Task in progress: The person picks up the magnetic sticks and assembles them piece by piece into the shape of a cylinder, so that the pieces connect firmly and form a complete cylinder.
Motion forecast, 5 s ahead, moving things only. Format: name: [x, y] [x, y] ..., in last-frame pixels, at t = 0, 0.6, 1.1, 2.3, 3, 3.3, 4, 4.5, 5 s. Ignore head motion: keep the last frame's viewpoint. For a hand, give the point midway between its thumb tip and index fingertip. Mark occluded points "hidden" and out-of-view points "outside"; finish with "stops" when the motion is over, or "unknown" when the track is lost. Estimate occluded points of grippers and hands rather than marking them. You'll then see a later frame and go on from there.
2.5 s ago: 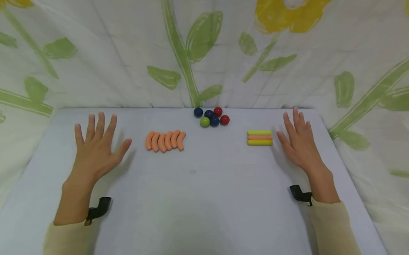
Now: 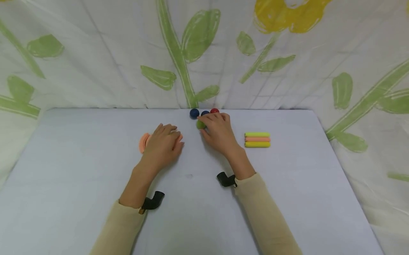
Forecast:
green magnetic ball: [201, 124] [200, 127] [200, 127] [197, 128] [202, 140] [201, 142] [198, 145] [197, 147] [194, 150]
curved peach magnetic stick: [180, 140] [181, 141] [183, 142] [185, 142] [192, 157] [190, 160] [190, 162] [191, 163] [192, 167]
left hand: [177, 140] [181, 140] [182, 141] [188, 141] [192, 151] [192, 153] stops
right hand: [197, 124] [196, 127] [196, 127] [193, 128] [198, 140] [197, 143] [195, 146] [193, 147] [193, 149]

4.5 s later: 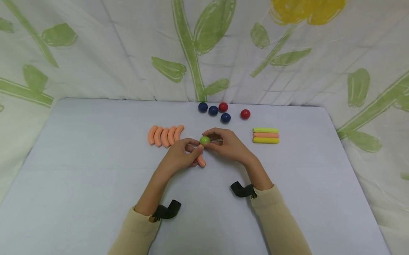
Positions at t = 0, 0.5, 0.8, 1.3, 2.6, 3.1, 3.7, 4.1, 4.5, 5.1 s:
green magnetic ball: [205, 141] [203, 144] [201, 148] [200, 154] [204, 160] [200, 162] stops
curved peach magnetic stick: [199, 157] [200, 161] [199, 164] [197, 172] [199, 178] [193, 181] [192, 183] [193, 183] stops
curved peach magnetic stick: [178, 132] [178, 132] [178, 132] [178, 132] [178, 132] [178, 132] [180, 136] [183, 137] [193, 139] [211, 149]
left hand: [199, 146] [197, 148] [196, 152] [195, 158] [196, 170] [193, 172] stops
right hand: [201, 141] [201, 144] [200, 146] [199, 150] [201, 135] [181, 133] [178, 137] [181, 138] [187, 140] [207, 149]

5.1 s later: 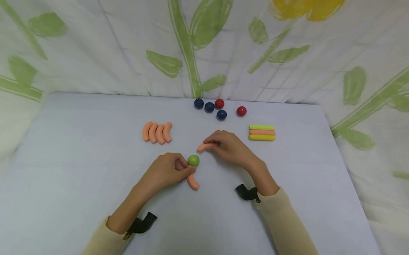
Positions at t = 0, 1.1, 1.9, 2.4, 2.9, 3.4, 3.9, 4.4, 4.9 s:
green magnetic ball: [194, 161] [193, 162] [192, 164] [192, 165] [188, 168] [186, 169] stops
curved peach magnetic stick: [207, 146] [203, 149] [203, 150] [202, 150] [195, 152] [192, 152] stops
dark blue magnetic ball: [221, 115] [221, 115] [221, 115] [221, 115] [221, 115] [221, 115] [222, 114] [220, 120] [219, 127]
left hand: [188, 170] [188, 172] [195, 152] [199, 152] [193, 152] [190, 154] [189, 154] [190, 153] [192, 150]
right hand: [203, 146] [200, 150] [202, 148] [204, 148] [209, 142] [214, 134] [217, 116] [217, 119] [216, 126]

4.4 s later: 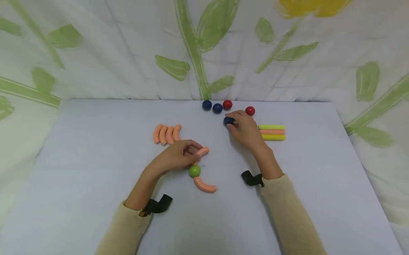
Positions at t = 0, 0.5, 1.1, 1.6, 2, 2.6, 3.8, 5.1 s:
curved peach magnetic stick: [203, 186] [204, 185] [206, 181] [205, 178] [205, 177] [205, 178] [208, 176] [208, 175]
dark blue magnetic ball: [228, 121] [227, 128] [221, 131] [218, 138] [223, 160] [222, 172] [223, 168] [223, 168]
left hand: [199, 154] [201, 151] [201, 147] [198, 144] [196, 144] [195, 144] [198, 145] [198, 146]
right hand: [225, 120] [224, 127] [218, 132] [215, 139] [220, 159] [218, 173] [219, 168] [223, 126]

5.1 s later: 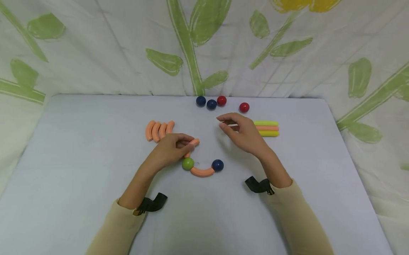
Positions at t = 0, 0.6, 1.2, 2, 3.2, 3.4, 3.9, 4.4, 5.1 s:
dark blue magnetic ball: [212, 104] [212, 104] [212, 104] [212, 109] [209, 131] [208, 135] [208, 140] stops
right hand: [217, 123] [214, 109] [207, 107] [207, 110] [205, 132] [205, 137] [205, 140] stops

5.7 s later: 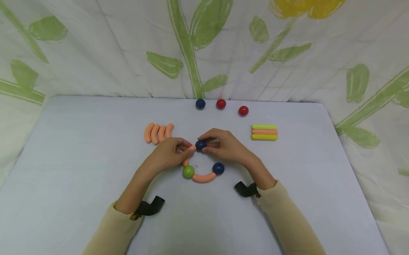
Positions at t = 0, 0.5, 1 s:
right hand: [199, 146] [201, 141] [196, 129]

